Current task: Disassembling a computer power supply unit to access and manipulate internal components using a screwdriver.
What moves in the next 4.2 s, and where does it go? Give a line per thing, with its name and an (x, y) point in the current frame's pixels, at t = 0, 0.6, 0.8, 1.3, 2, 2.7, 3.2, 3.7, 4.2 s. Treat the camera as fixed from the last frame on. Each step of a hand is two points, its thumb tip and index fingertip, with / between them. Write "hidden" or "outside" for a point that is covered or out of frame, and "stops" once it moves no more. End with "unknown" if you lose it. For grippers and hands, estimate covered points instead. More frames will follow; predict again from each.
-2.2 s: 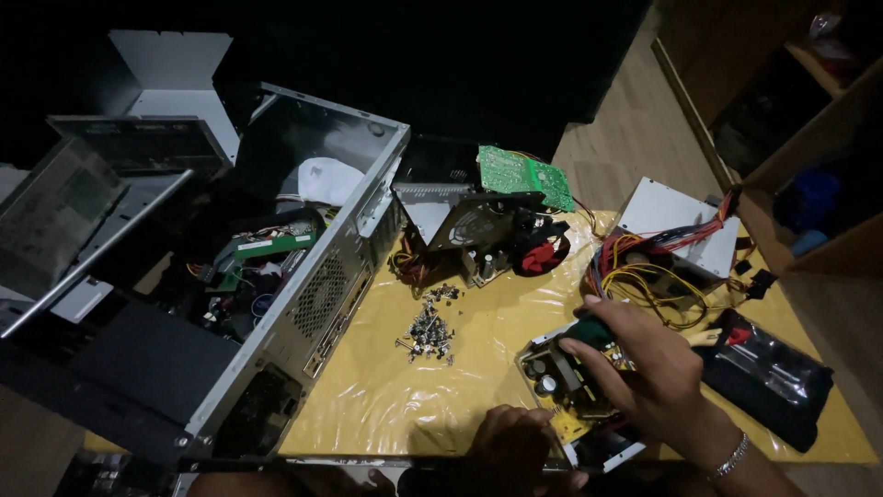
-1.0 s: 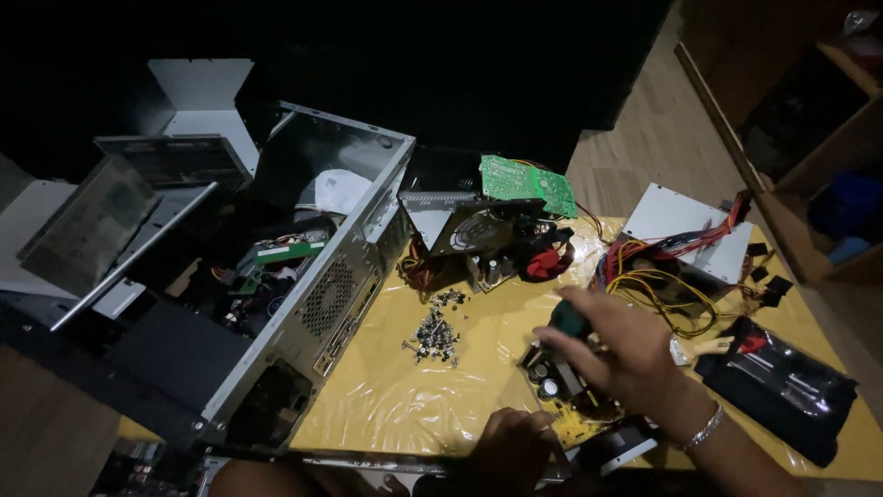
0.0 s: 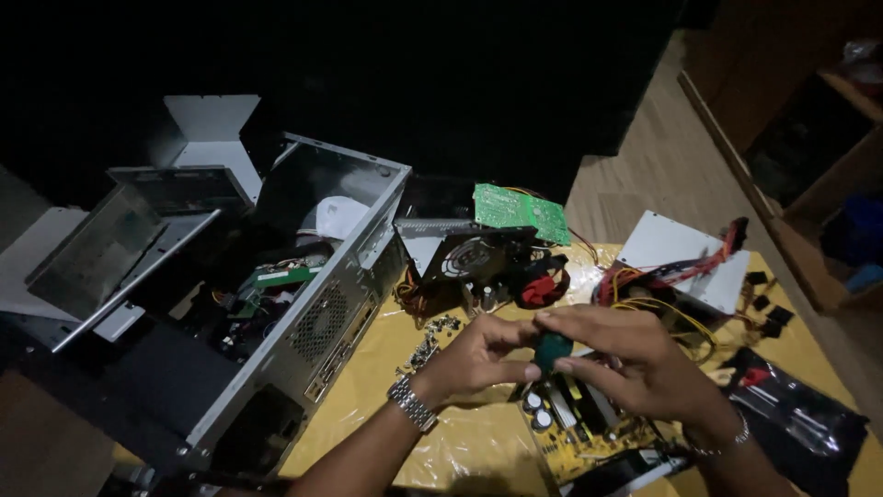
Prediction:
green-handled screwdriver: (550, 353) (560, 349) (555, 346) (561, 344) (559, 359) (553, 353) (552, 352) (553, 353) (574, 333)
left hand: (544, 373)/(552, 370) (552, 369)/(563, 349) (560, 374)/(561, 349) (556, 375)/(567, 331) (559, 383)/(563, 349) (554, 374)/(550, 350) (556, 377)/(552, 349) (556, 373)/(541, 343) (532, 330)/(540, 338)
right hand: (557, 364)/(541, 315) (572, 365)/(545, 320) (566, 365)/(550, 322) (575, 356)/(557, 322) (562, 374)/(557, 341) (554, 373)/(546, 325) (554, 382)/(547, 331) (557, 373)/(550, 328) (589, 346)/(592, 295)

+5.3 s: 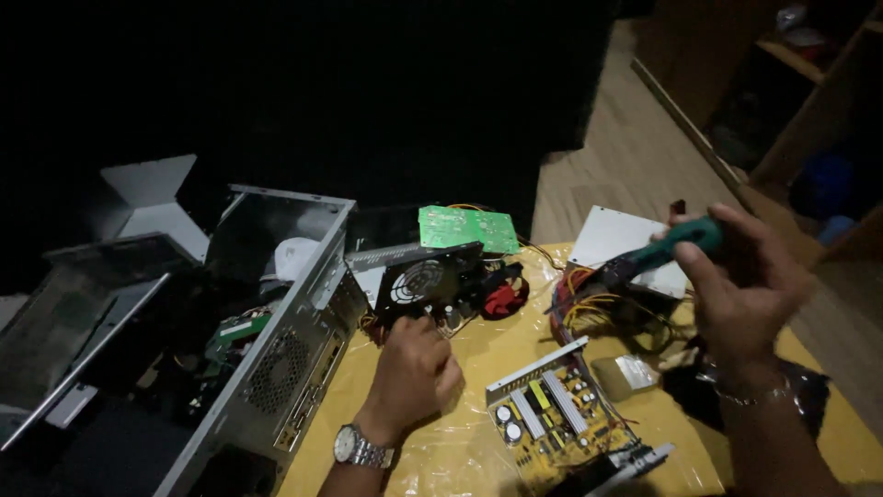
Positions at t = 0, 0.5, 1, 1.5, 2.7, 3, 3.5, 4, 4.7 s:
green-handled screwdriver: (648, 257) (786, 444) (718, 435) (720, 484) outside outside outside stops
open power supply with yellow circuit board: (567, 421) (567, 421) (567, 421) (565, 415) (554, 405) (560, 403) (556, 401) stops
left hand: (448, 357)/(441, 373) (442, 380)/(436, 410) (448, 387)/(437, 398) (627, 489)/(621, 460) (587, 431)/(577, 413) (617, 453)/(599, 435) (621, 454)/(611, 439) (610, 471)/(619, 439) (612, 459)/(619, 440)
right hand: (685, 245)/(715, 213) (851, 444)/outside (747, 461)/(776, 438) outside/(741, 491) outside outside outside outside outside

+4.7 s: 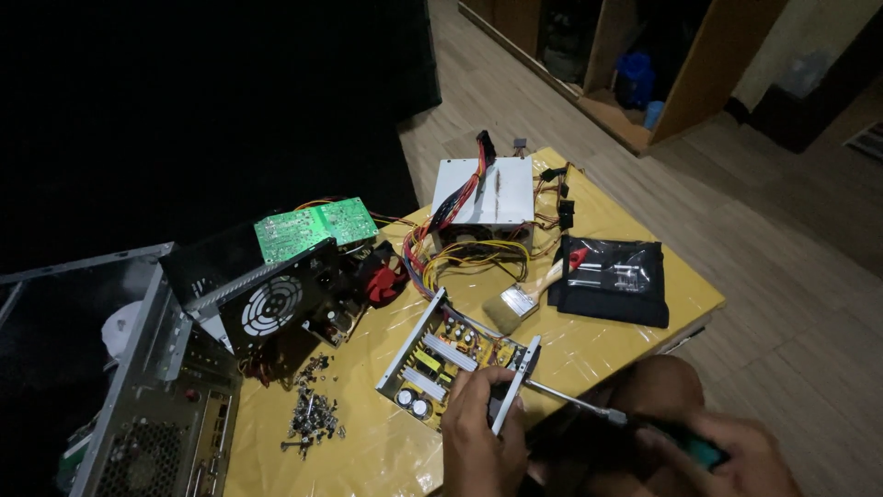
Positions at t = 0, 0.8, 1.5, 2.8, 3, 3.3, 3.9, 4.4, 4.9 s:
green-handled screwdriver: (625, 420) (621, 412) (619, 415) (631, 416) (634, 419) (639, 432) (630, 411) (642, 404) (630, 398)
left hand: (511, 399)/(512, 380) (496, 396)/(496, 374) (493, 392)/(492, 372) (506, 398)/(512, 368) (511, 398)/(516, 372) (525, 400)/(524, 392) (331, 425)/(325, 409) (511, 384)/(492, 342) (538, 373)/(533, 340)
right hand: (642, 439)/(632, 429) (647, 442)/(635, 410) (644, 439)/(633, 411) (652, 448)/(646, 412) (657, 448)/(652, 414) (661, 455)/(655, 424) (656, 439)/(652, 408) (666, 422)/(661, 406) (651, 416)/(643, 400)

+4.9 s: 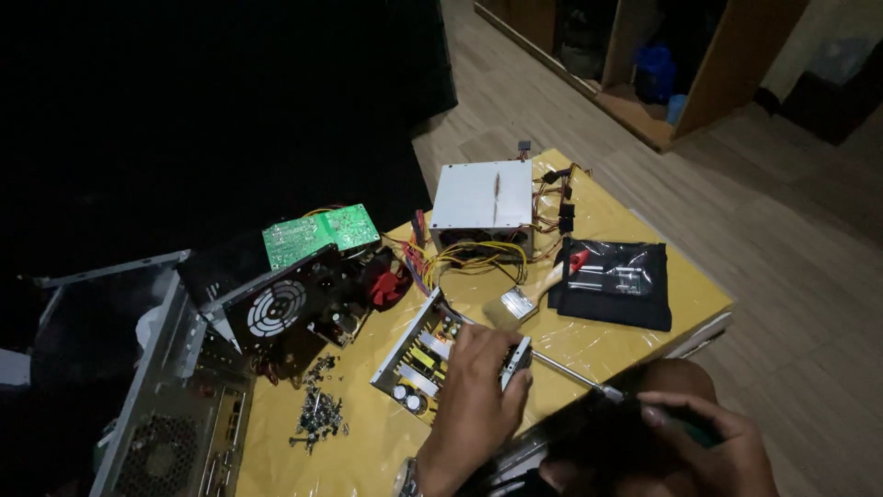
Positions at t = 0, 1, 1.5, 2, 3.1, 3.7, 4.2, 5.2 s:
right hand: (644, 416)/(639, 401) (635, 424)/(628, 387) (642, 411)/(645, 391) (647, 422)/(646, 394) (657, 406)/(639, 396) stops

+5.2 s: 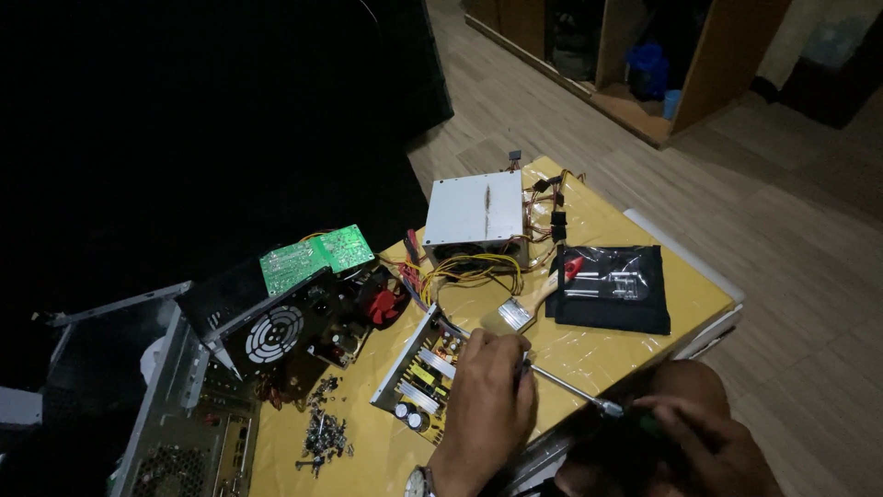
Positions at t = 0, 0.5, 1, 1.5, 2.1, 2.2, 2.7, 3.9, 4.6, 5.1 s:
green-handled screwdriver: (621, 413) (623, 410) (627, 412) (645, 401) (625, 400) (613, 387) (586, 382) (551, 342) (505, 341) (322, 431)
open power supply with yellow circuit board: (448, 378) (449, 377) (450, 378) (452, 379) (451, 383) (450, 384) (451, 385) (443, 384) (426, 407) (428, 419)
left hand: (525, 372)/(528, 354) (537, 366)/(540, 350) (543, 373)/(540, 361) (535, 381)/(534, 370) (559, 380)/(539, 359) (563, 383)/(538, 359) (559, 385)/(541, 352) (514, 416)/(513, 376) outside outside
right hand: (663, 415)/(641, 403) (641, 443)/(643, 397) (647, 443)/(651, 395) (665, 419)/(666, 400) (643, 410)/(640, 401) (636, 401)/(630, 391) (608, 393)/(595, 384) (543, 363)/(556, 358) (504, 359)/(508, 342) (344, 411)/(318, 425)

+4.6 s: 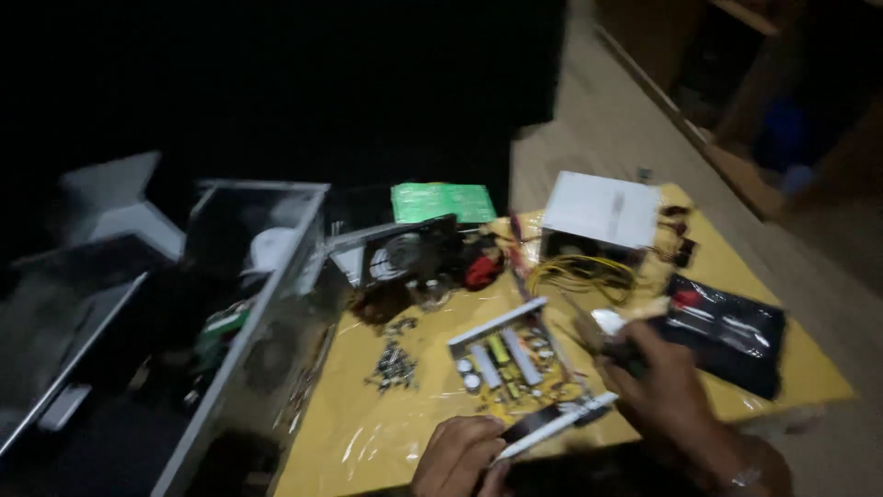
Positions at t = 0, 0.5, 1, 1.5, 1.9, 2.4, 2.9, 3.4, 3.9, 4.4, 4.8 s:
green-handled screwdriver: (611, 347) (421, 361) (408, 343) (651, 329) (647, 351) (653, 350) (653, 350) (662, 355) (702, 469) (681, 430) (670, 425)
open power supply with yellow circuit board: (524, 377) (523, 388) (523, 388) (523, 388) (528, 386) (530, 379) (527, 379) (530, 372) (540, 349) (536, 345) (533, 343)
left hand: (512, 448)/(506, 442) (399, 443)/(401, 439) (400, 445)/(405, 438) (435, 452)/(430, 433) (528, 455)/(525, 420) (516, 419)/(522, 429) (521, 415)/(513, 435) (563, 432)/(555, 396) (573, 369)/(578, 331) (563, 364)/(572, 332) (556, 360)/(564, 330)
right hand: (603, 363)/(614, 349) (444, 351)/(420, 354) (417, 350)/(412, 344) (642, 344)/(641, 351) (646, 360)/(651, 337) (625, 439)/(628, 400) (591, 480)/(609, 417) (676, 381)/(682, 356) outside/(719, 469) (699, 482)/(701, 426) (686, 469)/(678, 421)

